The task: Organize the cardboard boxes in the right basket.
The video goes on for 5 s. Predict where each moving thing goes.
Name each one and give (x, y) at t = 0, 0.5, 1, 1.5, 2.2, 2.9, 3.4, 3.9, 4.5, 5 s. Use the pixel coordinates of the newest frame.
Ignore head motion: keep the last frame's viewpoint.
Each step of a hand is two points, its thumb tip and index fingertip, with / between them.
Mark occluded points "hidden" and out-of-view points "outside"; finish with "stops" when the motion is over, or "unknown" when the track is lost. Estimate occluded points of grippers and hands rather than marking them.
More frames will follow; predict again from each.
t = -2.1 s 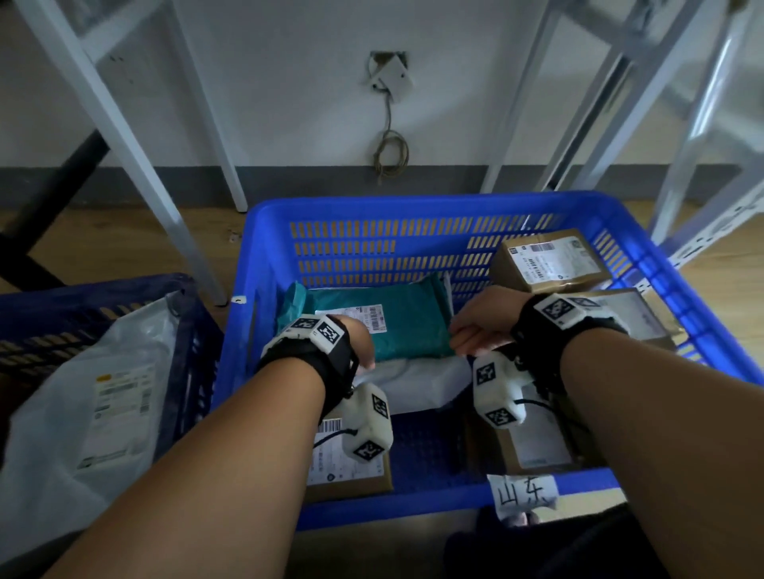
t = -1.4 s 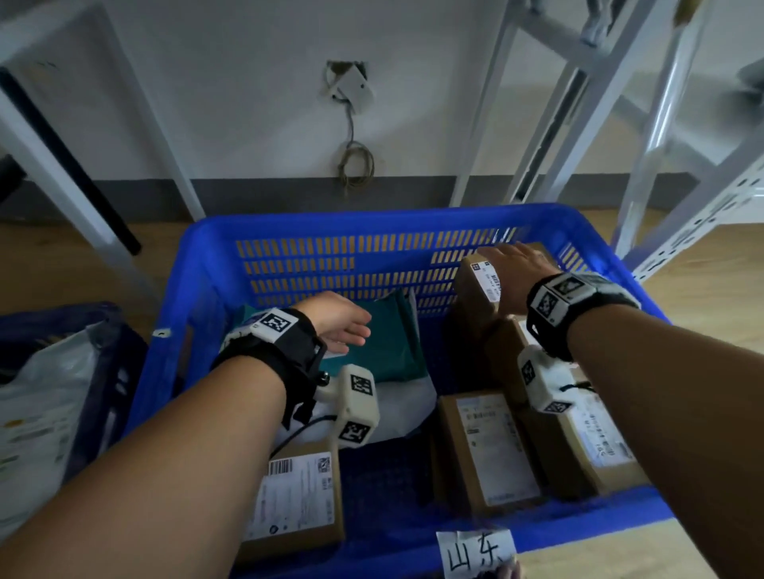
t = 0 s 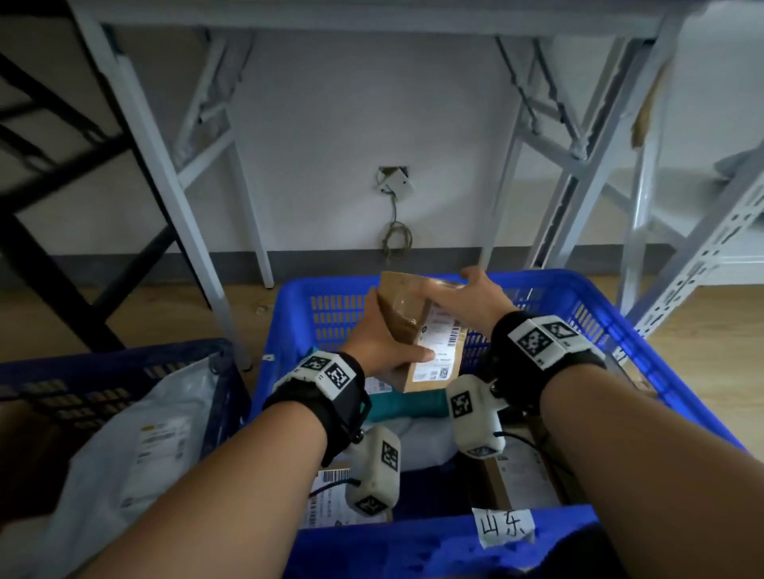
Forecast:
cardboard box with white barcode and QR label: (423, 331) (389, 325) (368, 316) (357, 309) (42, 348) outside outside outside outside hidden
left hand: (433, 359)/(384, 297) (372, 334)/(363, 313) (352, 317)/(355, 318) (348, 293)/(349, 298) (51, 322)/(74, 337) outside outside outside (38, 411)/(33, 414) (240, 350)/(236, 351)
right hand: (411, 284)/(460, 273) (405, 294)/(417, 287) (388, 304)/(384, 308) (377, 287)/(377, 301) (102, 307)/(119, 316) (5, 467)/(19, 468) (44, 506)/(55, 511) (30, 502)/(46, 507) (104, 394)/(112, 387) (307, 331)/(311, 331)

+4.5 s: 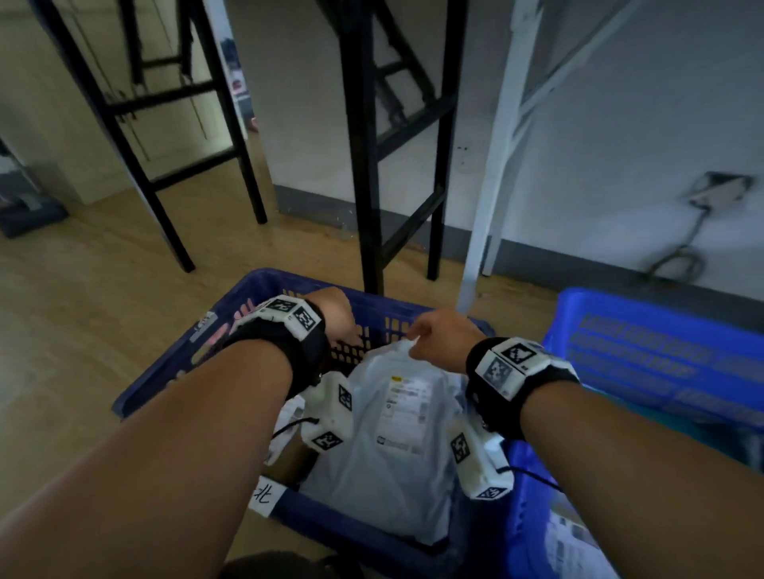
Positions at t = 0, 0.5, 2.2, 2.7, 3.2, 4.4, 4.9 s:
left hand: (357, 337)/(349, 336) (596, 371)/(573, 365) (731, 441)/(721, 442) (721, 439)/(709, 439) (727, 446)/(719, 444) outside outside
right hand: (411, 345)/(410, 339) (694, 382)/(677, 379) unknown

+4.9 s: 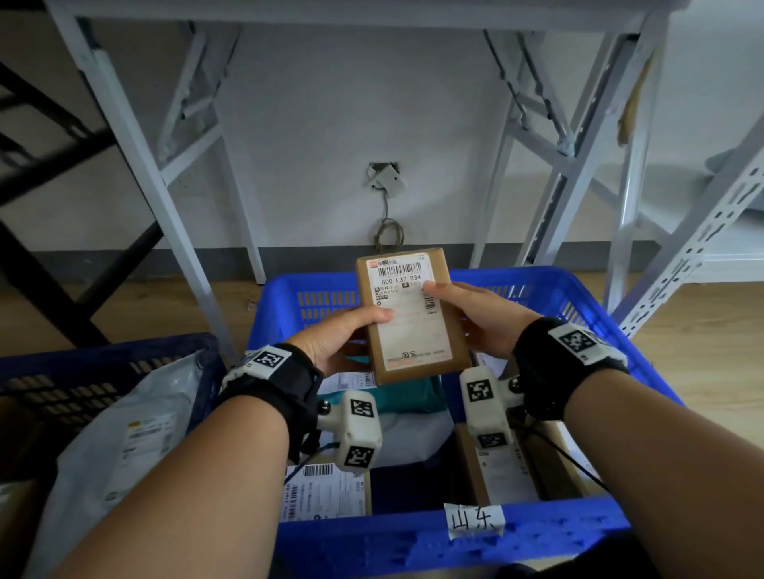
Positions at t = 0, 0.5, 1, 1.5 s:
flat cardboard box with white shipping label: (412, 315) (406, 330) (406, 376) (413, 448)
left hand: (390, 318)/(397, 324) (388, 306)/(391, 316) (383, 313)/(378, 328) (348, 415)/(361, 412)
right hand: (420, 289)/(418, 298) (413, 306)/(414, 308) (415, 371)/(417, 340) (423, 436)/(398, 404)

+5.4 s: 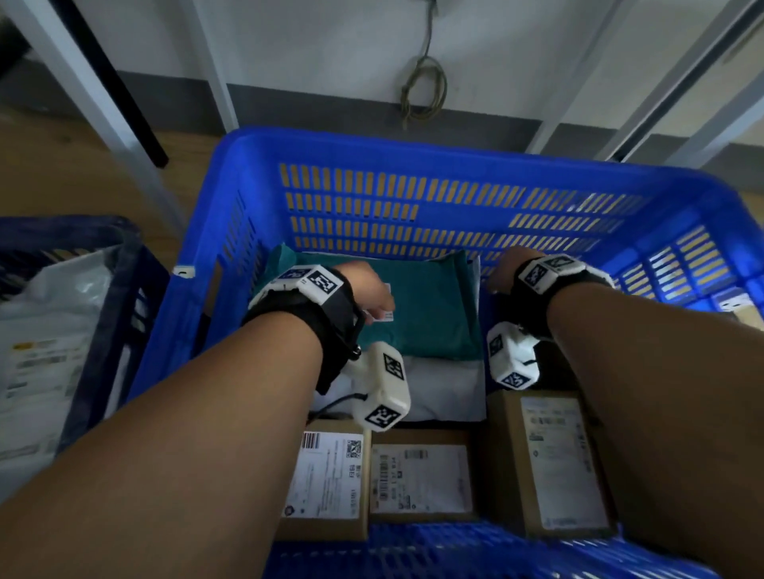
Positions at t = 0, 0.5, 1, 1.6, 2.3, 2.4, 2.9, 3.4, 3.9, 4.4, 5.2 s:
thick cardboard box with white shipping label: hidden hidden (548, 287) (547, 292) (517, 273) (521, 263) (449, 287) (427, 254) (515, 218) (461, 273) (486, 329)
left hand: (392, 302)/(386, 306) (396, 296)/(393, 298) (398, 303)/(400, 301) (403, 309)/(403, 300) (394, 290)/(393, 290) (400, 282)/(396, 284) (471, 263)/(411, 259) (429, 221)/(389, 245) (431, 214)/(431, 235) (445, 183)/(445, 232) (445, 256)/(429, 270)
right hand: (489, 282)/(507, 286) (495, 304)/(504, 301) (512, 302)/(526, 269) (508, 308)/(512, 280) (503, 296)/(522, 270) (508, 286)/(525, 261) (498, 356)/(453, 221) (505, 244)/(521, 163) (579, 164)/(535, 200) (517, 235)/(499, 229) (508, 286)/(490, 234)

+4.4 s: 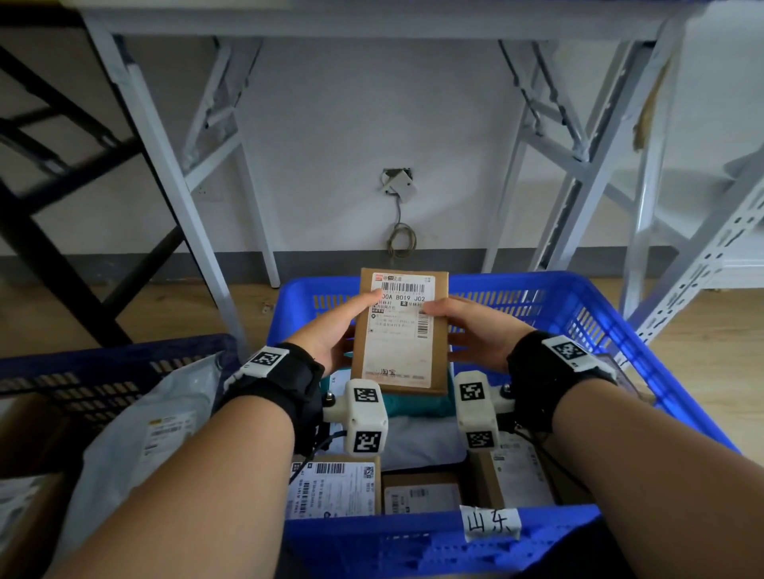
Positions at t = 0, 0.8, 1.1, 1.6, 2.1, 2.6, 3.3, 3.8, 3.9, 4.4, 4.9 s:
thick cardboard box with white shipping label: (402, 331) (423, 359) (406, 349) (424, 430) (428, 464) (431, 492) stops
cardboard box with red-marked white label: (585, 380) (585, 380) (585, 380) (585, 380) (585, 380) (585, 380) (585, 380) (585, 380) (564, 390) (554, 392) (535, 341)
left hand: (386, 294)/(395, 315) (393, 324)/(392, 334) (390, 325)/(390, 340) (367, 351)/(351, 374) (355, 369)/(342, 381) (356, 370)/(345, 379) (427, 357)/(416, 360) (457, 362)/(453, 366) (456, 363)/(452, 367) (454, 364)/(448, 366) (454, 360)/(446, 361)
right hand: (420, 311)/(417, 311) (421, 333)/(422, 316) (397, 370)/(415, 298) (425, 457)/(401, 363) (443, 491)/(387, 416) (436, 461)/(416, 438) (474, 401)/(456, 369) (583, 416)/(560, 349) (584, 420)/(555, 352) (567, 428)/(531, 348) (516, 364)/(531, 294)

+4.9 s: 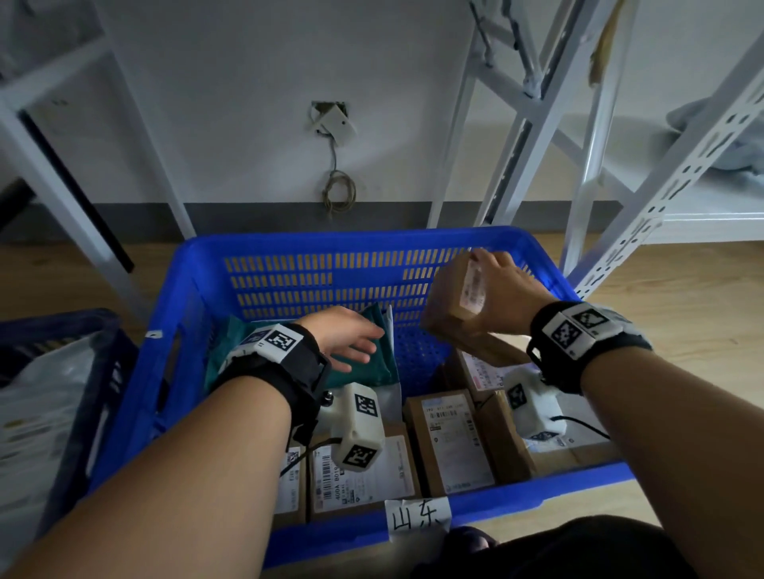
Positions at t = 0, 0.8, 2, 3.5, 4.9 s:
cardboard box with red-marked white label: (475, 304) (332, 301) (311, 280) (468, 250) hidden
left hand: (386, 330)/(379, 331) (339, 311)/(317, 279) (304, 274)/(318, 285) (350, 248)/(341, 258) (347, 288)/(348, 290)
right hand: (454, 332)/(472, 253) (357, 252)/(399, 230) (360, 239)/(358, 263) (480, 245)/(455, 264) unknown

